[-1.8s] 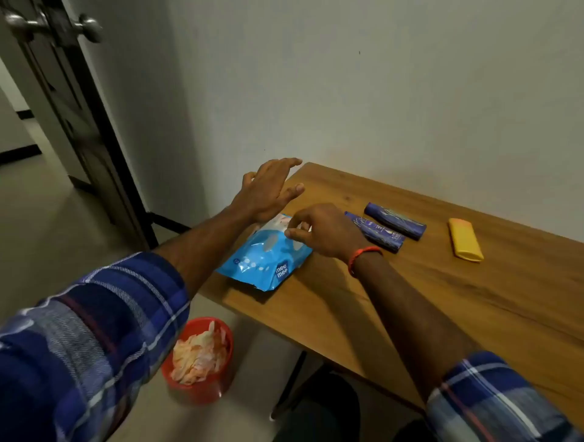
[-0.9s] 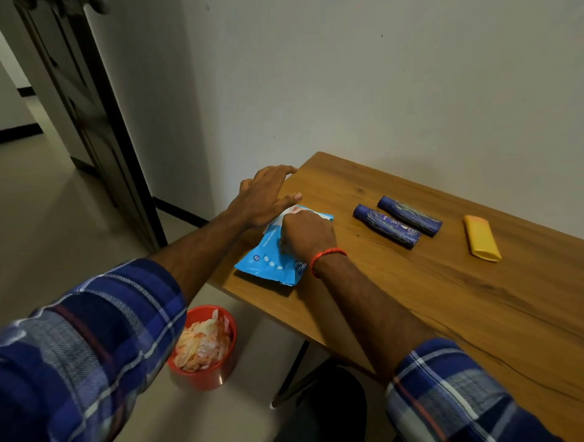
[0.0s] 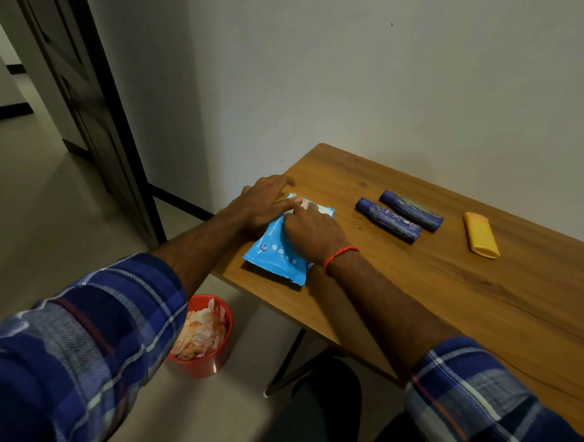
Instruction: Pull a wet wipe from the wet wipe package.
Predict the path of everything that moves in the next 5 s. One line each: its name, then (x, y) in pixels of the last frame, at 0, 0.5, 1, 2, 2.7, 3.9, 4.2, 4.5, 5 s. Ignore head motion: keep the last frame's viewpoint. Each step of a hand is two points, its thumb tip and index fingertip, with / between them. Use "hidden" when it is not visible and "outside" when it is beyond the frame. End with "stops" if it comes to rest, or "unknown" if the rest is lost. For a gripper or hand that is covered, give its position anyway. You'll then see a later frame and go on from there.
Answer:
white wet wipe: hidden hidden hidden hidden (292, 215) (337, 191) (345, 183) (351, 179) (372, 192)
light blue wet wipe package: (285, 243) (282, 242) (281, 244) (276, 248) (279, 249) (301, 247) (328, 247) stops
left hand: (300, 199)/(292, 185) (297, 207)/(290, 191) (296, 211)/(290, 190) (296, 214)/(289, 199) (297, 217)/(291, 202) (330, 182)/(322, 181) (340, 186)/(335, 178) (355, 178)/(342, 185) (370, 176)/(360, 184)
right hand: (289, 232)/(291, 220) (285, 231)/(285, 214) (282, 230)/(285, 217) (285, 231)/(278, 214) (306, 196)/(308, 199) (360, 168)/(362, 165) (363, 171)/(362, 166) (353, 181)/(360, 163) (392, 174)/(388, 168)

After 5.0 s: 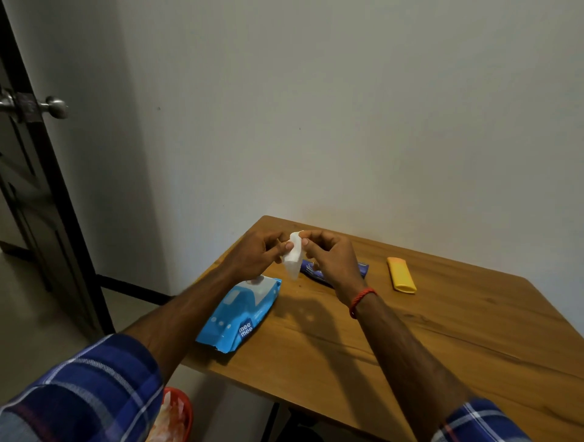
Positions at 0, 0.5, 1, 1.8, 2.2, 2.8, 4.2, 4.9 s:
white wet wipe: (294, 254) (313, 259) (341, 258) (364, 260) (376, 258) (395, 253) (435, 250) (408, 255)
left hand: (290, 242)/(285, 249) (307, 239)/(304, 246) (337, 245)/(339, 242) (356, 240)/(352, 249) (371, 241)/(366, 249) (373, 238)/(366, 247) (426, 239)/(428, 236) (390, 235)/(392, 232)
right hand: (304, 239)/(302, 235) (326, 242)/(323, 236) (355, 237)/(349, 235) (389, 244)/(379, 246) (371, 252)/(374, 240) (423, 233)/(416, 236) (454, 247)/(443, 237) (410, 253)/(412, 242)

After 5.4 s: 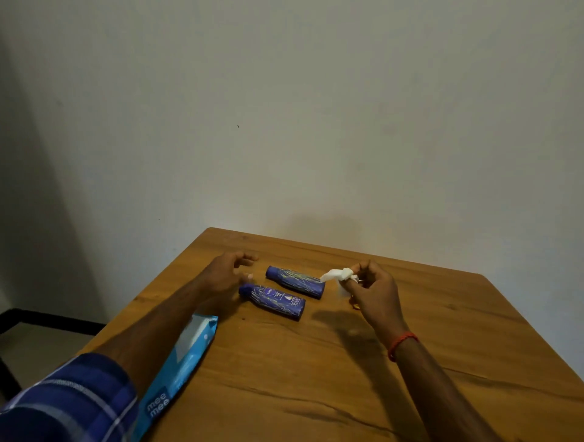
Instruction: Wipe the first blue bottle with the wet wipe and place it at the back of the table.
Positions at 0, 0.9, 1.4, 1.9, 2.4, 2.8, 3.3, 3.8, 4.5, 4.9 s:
white wet wipe: (339, 277) (323, 284) (319, 285) (326, 281) (320, 330) (326, 295) (323, 352) (323, 304) (316, 338) (322, 309)
dark blue lotion bottle: (274, 301) (273, 300) (292, 329) (328, 335) (324, 325) (340, 327) (326, 319) (331, 328) (320, 322) (328, 327)
left hand: (251, 278)/(258, 259) (245, 292)/(253, 278) (274, 292)/(289, 280) (314, 276)/(325, 265) (313, 272)/(321, 259) (327, 266)/(327, 255) (319, 260)/(319, 257) (326, 260)/(325, 257) (318, 258)/(315, 259) (324, 257)/(320, 257)
right hand: (344, 278)/(350, 275) (327, 284)/(332, 280) (328, 279)/(325, 273) (334, 275)/(327, 269) (332, 329)/(323, 316) (339, 289)/(332, 277) (334, 361)/(324, 345) (340, 302)/(331, 289) (332, 338)/(322, 325) (341, 305)/(331, 292)

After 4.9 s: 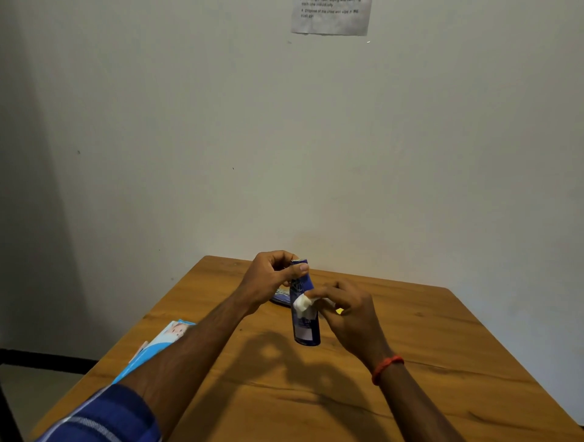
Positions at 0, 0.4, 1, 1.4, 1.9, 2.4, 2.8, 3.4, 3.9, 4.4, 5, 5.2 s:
white wet wipe: (304, 305) (300, 340) (303, 299) (302, 304) (315, 289) (310, 290) (303, 283) (303, 280) (311, 284) (309, 287) (323, 294) (312, 295)
dark blue lotion bottle: (305, 305) (299, 307) (303, 312) (299, 317) (309, 308) (302, 313) (300, 315) (296, 314) (299, 314) (305, 320) (324, 325) (318, 323)
left hand: (304, 266)/(301, 268) (302, 269)/(298, 273) (304, 273)/(298, 273) (304, 278)/(301, 278) (306, 280)/(305, 271) (313, 301)/(308, 282) (312, 302)/(313, 284) (311, 298)/(310, 281) (317, 304)/(314, 283) (318, 301)/(318, 283) (314, 283)/(312, 280) (309, 280)/(306, 282)
right hand: (318, 302)/(310, 292) (311, 340)/(304, 328) (316, 293)/(309, 284) (312, 298)/(306, 290) (323, 284)/(321, 274) (318, 288)/(311, 277) (310, 281)/(305, 270) (313, 277)/(307, 268) (321, 278)/(312, 274) (317, 285)/(308, 277) (324, 290)/(318, 282) (318, 299)/(312, 290)

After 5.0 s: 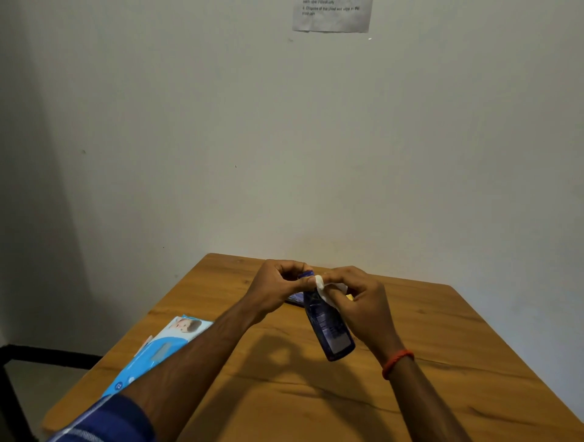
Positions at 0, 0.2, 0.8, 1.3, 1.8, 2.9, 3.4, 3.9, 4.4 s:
white wet wipe: (324, 289) (313, 290) (301, 318) (301, 299) (304, 317) (309, 307) (333, 300) (305, 307) (314, 332)
dark blue lotion bottle: (326, 319) (320, 318) (303, 330) (313, 331) (308, 334) (310, 338) (319, 328) (310, 334) (310, 339)
left hand: (316, 278)/(313, 275) (310, 275)/(308, 277) (310, 274)/(298, 286) (315, 270)/(301, 285) (305, 263)/(295, 294) (302, 279)/(305, 289) (312, 273)/(320, 283) (316, 273)/(315, 292) (318, 278)/(317, 298)
right hand: (325, 285)/(319, 277) (319, 294)/(314, 285) (297, 347)/(288, 324) (311, 308)/(302, 292) (305, 334)/(297, 319) (307, 326)/(299, 313) (323, 310)/(332, 301) (314, 312)/(309, 295) (320, 335)/(315, 322)

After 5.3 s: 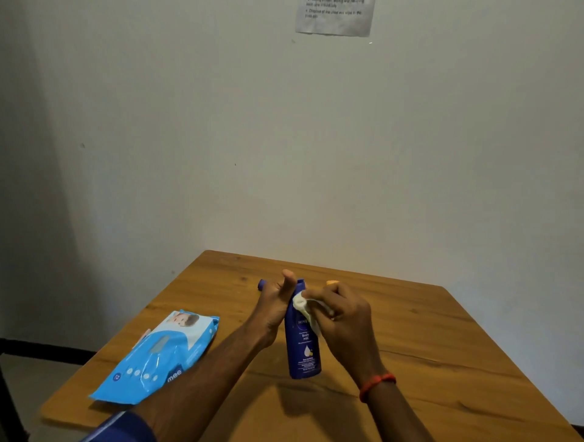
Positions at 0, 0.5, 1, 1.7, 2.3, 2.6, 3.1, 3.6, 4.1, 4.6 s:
white wet wipe: (304, 306) (321, 321) (317, 297) (297, 332) (298, 312) (297, 357) (321, 345) (334, 319) (330, 334) (342, 325)
dark blue lotion bottle: (301, 333) (297, 322) (293, 335) (299, 333) (303, 336) (295, 342) (299, 332) (302, 312) (297, 313) (302, 312)
left hand: (298, 274)/(308, 298) (313, 300)/(307, 295) (319, 319)/(314, 307) (293, 280)/(297, 285) (295, 284)/(301, 292) (297, 289)/(297, 296) (297, 275)/(293, 286) (282, 284)/(281, 285) (277, 291)/(277, 293) (281, 288)/(282, 293)
right hand: (307, 303)/(306, 293) (329, 316)/(321, 309) (320, 291)/(316, 287) (301, 337)/(294, 326) (298, 308)/(296, 298) (297, 355)/(290, 343) (321, 338)/(315, 327) (334, 330)/(336, 311) (327, 347)/(323, 334) (336, 326)/(337, 310)

